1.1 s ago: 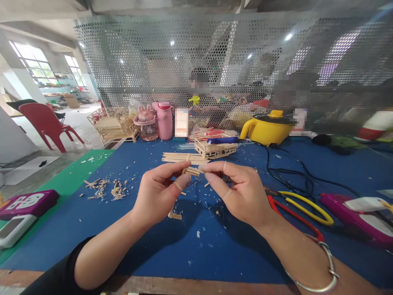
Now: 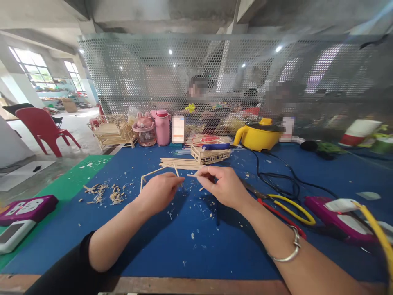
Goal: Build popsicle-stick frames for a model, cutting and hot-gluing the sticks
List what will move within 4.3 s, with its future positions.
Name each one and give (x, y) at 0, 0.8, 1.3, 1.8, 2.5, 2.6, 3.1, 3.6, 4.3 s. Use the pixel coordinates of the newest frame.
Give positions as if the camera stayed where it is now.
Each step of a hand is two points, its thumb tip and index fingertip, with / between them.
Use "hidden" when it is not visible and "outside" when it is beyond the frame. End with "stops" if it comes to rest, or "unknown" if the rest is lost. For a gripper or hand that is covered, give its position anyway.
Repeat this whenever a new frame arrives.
short wooden stick: (192, 175) (198, 181) (187, 174) (188, 176) (194, 181) (195, 181) (198, 185) (191, 182) (182, 177)
blue-handled cutting pliers: (216, 211) (216, 211) (216, 211) (232, 200) (207, 211) (207, 210) (209, 203) (224, 193) (226, 213)
left hand: (177, 183)/(188, 180) (196, 184)/(202, 184) (185, 178)/(190, 180) (191, 180)/(192, 184) (197, 185)/(195, 189) (197, 186)/(195, 192) (196, 191)/(196, 200) (194, 190)/(194, 198) (181, 178)/(185, 162)
right hand: (200, 177)/(196, 179) (198, 183)/(196, 184) (211, 195)/(227, 178) (229, 200)/(230, 208) (220, 232)/(224, 229) (219, 230)/(224, 227) (209, 211)/(207, 200) (220, 196)/(214, 198) (186, 176)/(185, 182)

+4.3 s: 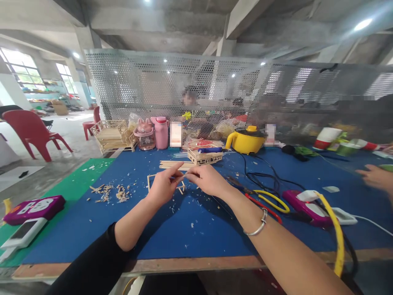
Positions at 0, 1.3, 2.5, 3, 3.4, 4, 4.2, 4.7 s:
wooden stick frame: (158, 179) (200, 173) (200, 175) (206, 173) (202, 178) (197, 196) (188, 189) (186, 187)
short wooden stick: (184, 175) (199, 180) hidden hidden hidden hidden hidden hidden
left hand: (182, 177)/(185, 163) (197, 177)/(199, 177) (201, 189)/(205, 188) (118, 143)/(116, 138) (205, 187)/(203, 169) (193, 172)/(193, 165) (187, 166)/(185, 159) (191, 172)/(191, 163)
right hand: (187, 174)/(186, 180) (209, 162)/(205, 164) (204, 166)/(201, 168) (214, 157)/(211, 157) (207, 161)/(204, 163) (201, 163)/(194, 164) (200, 162)/(196, 163) (196, 173)/(194, 176)

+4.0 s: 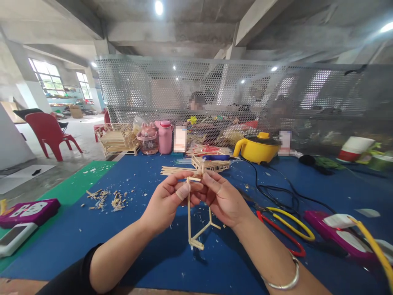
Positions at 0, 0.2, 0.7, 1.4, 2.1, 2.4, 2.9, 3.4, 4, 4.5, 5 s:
wooden stick frame: (198, 211) (187, 201) (186, 199) (189, 203) (188, 203) (187, 203) (185, 204) (182, 206) (183, 203) (186, 203) (183, 204)
left hand: (192, 184)/(193, 175) (185, 177)/(184, 168) (190, 183)/(192, 172) (191, 186)/(190, 177) (191, 186)/(190, 179) (190, 187)/(189, 179) (190, 184)/(189, 177) (189, 180)/(187, 176) (192, 189)/(191, 176) stops
right hand: (202, 174)/(194, 174) (201, 173)/(196, 173) (197, 185)/(194, 187) (197, 179)/(195, 186) (197, 183)/(195, 189) (197, 183)/(196, 190) (196, 184)/(194, 189) (196, 187)/(195, 171) (196, 185)/(197, 176) (196, 187)/(197, 173) (196, 185)/(198, 184)

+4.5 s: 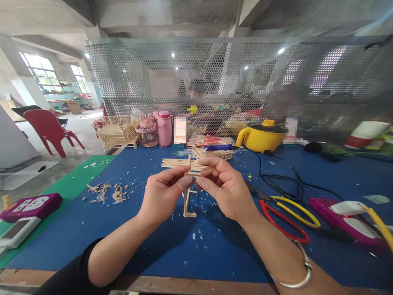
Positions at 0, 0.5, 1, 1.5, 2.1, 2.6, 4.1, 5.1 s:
wooden stick frame: (187, 194) (183, 195) (190, 196) (191, 197) (193, 197) (188, 190) (189, 177) (196, 190)
left hand: (193, 178)/(191, 168) (193, 178)/(193, 168) (194, 179)/(194, 170) (192, 176)/(191, 171) (194, 178)/(193, 173) (193, 179)/(193, 172) (195, 182)/(198, 175) (201, 180)/(202, 166)
right hand: (197, 178)/(198, 163) (197, 176)/(199, 174) (197, 172)/(200, 173) (201, 173)/(197, 166) (198, 178)/(196, 170) (212, 165)/(211, 160) (205, 177)/(199, 176) (203, 171)/(202, 172)

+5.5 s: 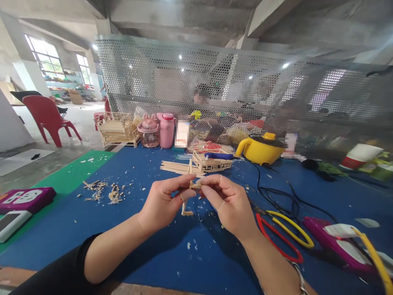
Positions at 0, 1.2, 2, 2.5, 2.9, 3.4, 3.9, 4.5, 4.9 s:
wooden stick frame: (187, 188) (184, 181) (184, 179) (183, 180) (184, 180) (185, 180) (185, 180) (175, 173) (172, 173)
left hand: (193, 190)/(196, 176) (188, 195)/(192, 189) (188, 194)/(192, 190) (188, 196)/(193, 184) (187, 197)/(191, 191) (188, 197)/(193, 189) (187, 196)/(193, 192) (180, 184)/(184, 181) (178, 182)/(183, 178)
right hand: (201, 186)/(198, 184) (200, 190)/(197, 181) (202, 187)/(200, 178) (203, 188)/(201, 183) (203, 189)/(200, 185) (202, 188)/(199, 181) (202, 188)/(198, 180) (256, 222)/(260, 206) (277, 230)/(270, 210)

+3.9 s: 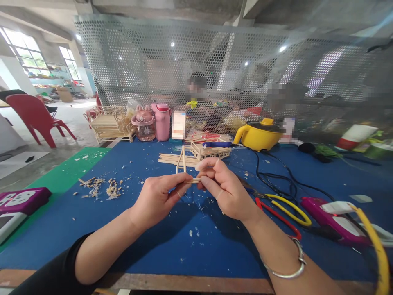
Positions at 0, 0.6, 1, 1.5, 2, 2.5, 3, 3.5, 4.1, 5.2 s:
wooden stick frame: (183, 170) (172, 163) (170, 163) (171, 162) (169, 163) (171, 164) (172, 164) (172, 165) (168, 162) (161, 156)
blue-handled cutting pliers: hidden (220, 198) (220, 198) (217, 188) (249, 172) (241, 186) (226, 175) (224, 176) (219, 171) (212, 166)
red and yellow handled scissors: (274, 209) (272, 204) (270, 209) (262, 205) stops
left hand: (187, 185)/(193, 180) (179, 174)/(183, 170) (177, 171)/(181, 168) (178, 173)/(182, 169) (176, 171)/(180, 167) (178, 173)/(182, 171) (178, 174)/(182, 171) (178, 175)/(182, 171) (175, 173)/(181, 167) (167, 163)/(170, 160)
right hand: (202, 176)/(197, 168) (256, 206)/(260, 191) (277, 212)/(269, 194) (222, 198)/(228, 190) (246, 184)/(252, 195) (235, 196)/(225, 189) (224, 187)/(220, 179) (228, 195)/(225, 170) (225, 189)/(225, 156) (227, 190)/(200, 157)

